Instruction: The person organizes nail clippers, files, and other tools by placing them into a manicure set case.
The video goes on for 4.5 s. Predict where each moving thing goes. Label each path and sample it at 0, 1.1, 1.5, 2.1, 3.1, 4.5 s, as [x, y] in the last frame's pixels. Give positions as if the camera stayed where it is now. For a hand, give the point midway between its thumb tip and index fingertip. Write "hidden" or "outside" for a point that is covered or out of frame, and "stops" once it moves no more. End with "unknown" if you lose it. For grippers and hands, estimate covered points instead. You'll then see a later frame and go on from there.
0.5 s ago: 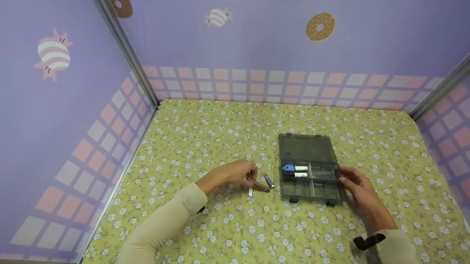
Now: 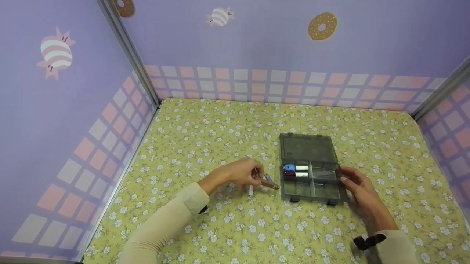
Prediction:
large copper-brown nail clipper: [268, 184] [298, 185] [303, 185] [302, 187] [297, 194] [297, 194]
left hand: [259, 179] [290, 182] [295, 182] [292, 183] [271, 173] [268, 179]

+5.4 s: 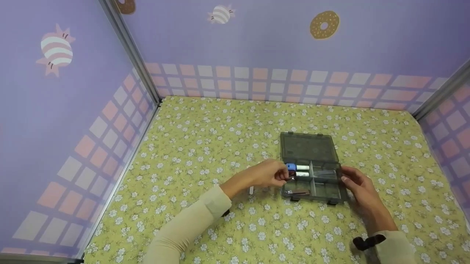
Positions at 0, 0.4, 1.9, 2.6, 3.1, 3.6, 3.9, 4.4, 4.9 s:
small purple and silver nail clipper: [288, 178] [298, 182] stops
white-handled manicure tool: [252, 188] [252, 188] [252, 188] [252, 188] [254, 187] [256, 186] [258, 187] [260, 187] [273, 178]
left hand: [284, 178] [294, 181] [265, 168] [253, 176] [251, 180] [254, 180] [253, 181] [254, 181] [266, 174]

